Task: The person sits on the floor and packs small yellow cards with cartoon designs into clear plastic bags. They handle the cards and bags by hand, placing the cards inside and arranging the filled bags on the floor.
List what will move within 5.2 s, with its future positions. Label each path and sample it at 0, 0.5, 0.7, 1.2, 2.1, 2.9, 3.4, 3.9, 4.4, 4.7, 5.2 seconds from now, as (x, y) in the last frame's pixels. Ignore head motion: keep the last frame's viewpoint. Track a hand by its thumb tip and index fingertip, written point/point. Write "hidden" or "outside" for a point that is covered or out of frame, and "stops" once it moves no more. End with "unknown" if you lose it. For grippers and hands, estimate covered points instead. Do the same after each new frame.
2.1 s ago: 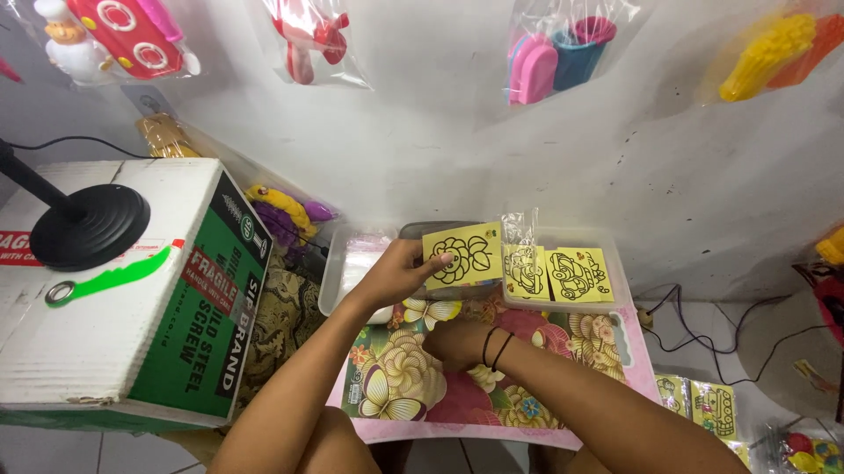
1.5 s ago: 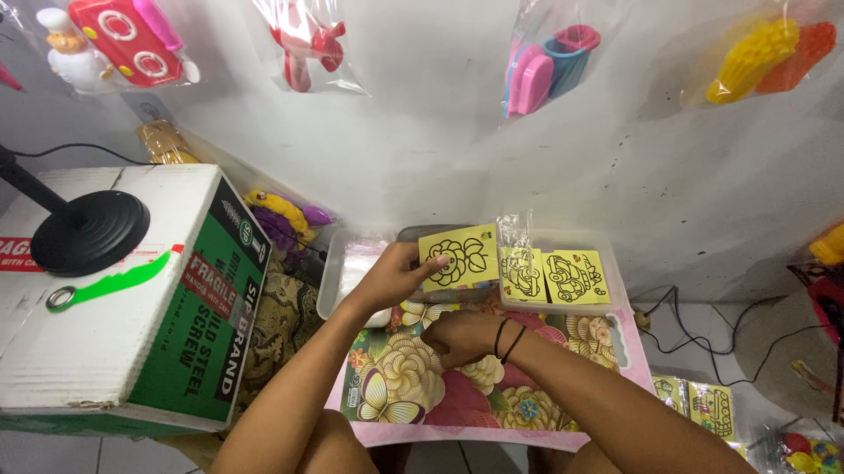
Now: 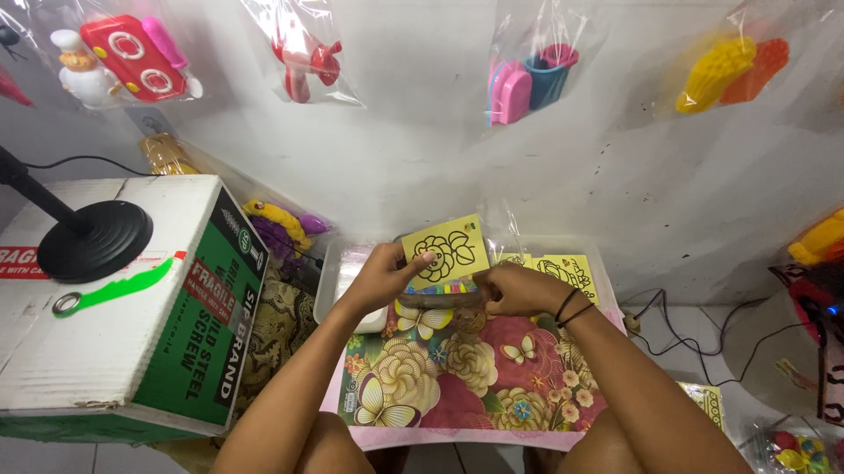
yellow flower card in clear plastic bag: (446, 250) (446, 250) (446, 250) (446, 251) (445, 254) (448, 256) (455, 259) (454, 271) (447, 271) stops
left hand: (429, 258)/(423, 277) (429, 258)/(425, 274) (427, 259)/(426, 272) (426, 260)/(424, 273) (425, 261)/(424, 271) (431, 261)/(431, 272) (432, 262)/(435, 275) (449, 280)/(439, 274) stops
right hand: (492, 308)/(491, 306) (515, 293)/(508, 289) (514, 288)/(513, 289) (518, 279)/(521, 277) (525, 242)/(523, 237) (509, 254)/(506, 243) (486, 260)/(491, 250) (474, 270)/(483, 269) (483, 266)/(484, 261) (485, 265)/(486, 261) (505, 241)/(501, 259)

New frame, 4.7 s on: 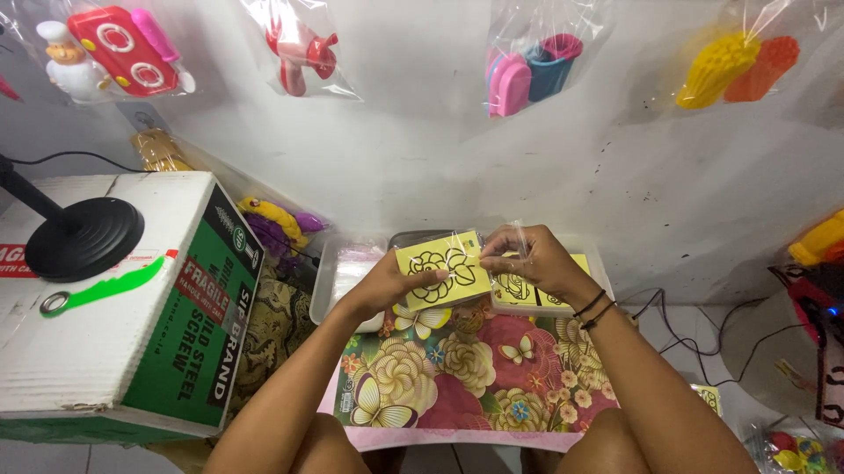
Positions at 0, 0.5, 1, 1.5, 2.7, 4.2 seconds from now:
right hand: (484, 263)/(484, 259) (504, 239)/(499, 257) (528, 217)/(507, 246) (492, 260)/(484, 254) (478, 274)/(467, 272) (473, 282)/(471, 286)

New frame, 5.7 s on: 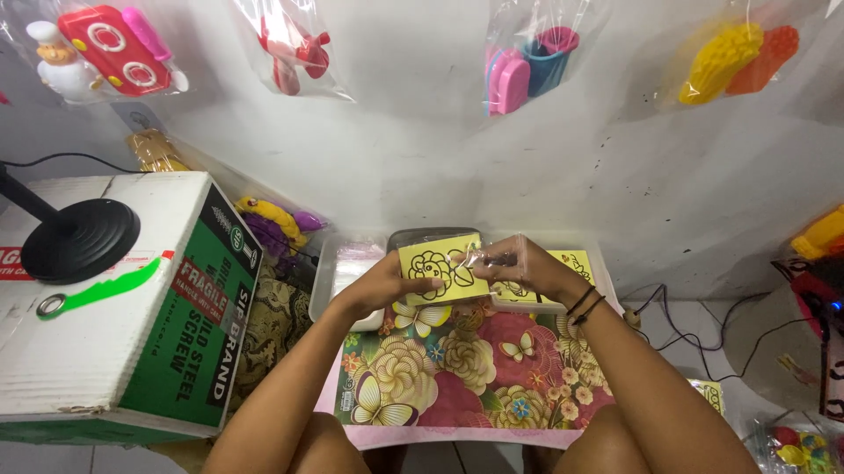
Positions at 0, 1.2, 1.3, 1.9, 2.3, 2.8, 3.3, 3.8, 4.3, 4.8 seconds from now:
yellow flower card in clear plastic bag: (444, 269) (434, 256) (432, 253) (432, 250) (433, 253) (434, 255) stops
left hand: (436, 288)/(435, 275) (430, 274)/(426, 265) (428, 268)/(424, 260) (430, 267)/(427, 260) (432, 271)/(427, 266) (433, 272)/(425, 270) (432, 273)/(426, 269) stops
right hand: (473, 276)/(466, 274) (509, 212)/(499, 235) (517, 206)/(499, 223) (471, 288)/(457, 279) (463, 298)/(456, 291) (453, 296)/(451, 290) (457, 301)/(457, 291) (458, 300)/(463, 283) (471, 293)/(468, 276) (472, 281)/(480, 270)

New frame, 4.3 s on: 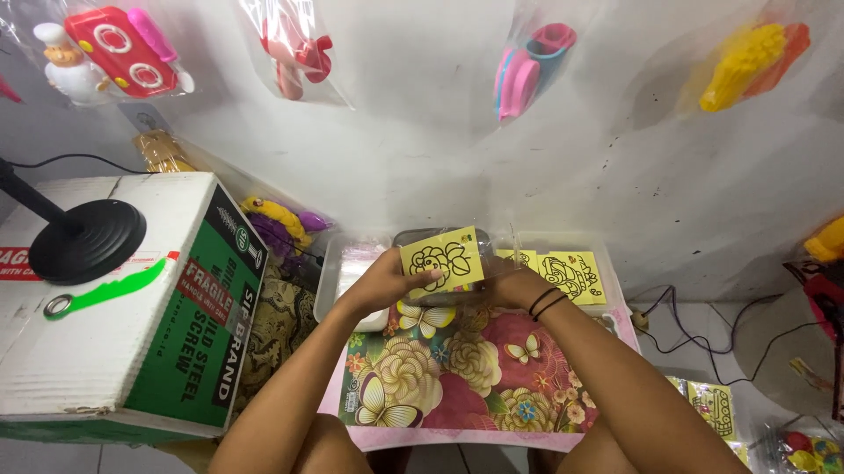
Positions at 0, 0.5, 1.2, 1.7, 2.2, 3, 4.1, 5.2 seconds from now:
yellow flower card in clear plastic bag: (442, 262) (443, 263) (442, 264) (442, 263) (448, 270) (452, 277) stops
strip of multicolored sand packets: hidden hidden (530, 244) (525, 244) (489, 257) (485, 266) (462, 277) (451, 273)
left hand: (437, 281)/(433, 277) (436, 281)/(434, 277) (436, 280)/(432, 276) (436, 280)/(433, 271) (439, 288)/(439, 276) (441, 297)/(441, 280) stops
right hand: (477, 295)/(474, 278) (478, 283)/(487, 272) (541, 238)/(531, 233) (531, 236)/(523, 231) (498, 253)/(497, 241) (481, 266)/(483, 249) (476, 279)/(473, 278) (471, 273)/(478, 275)

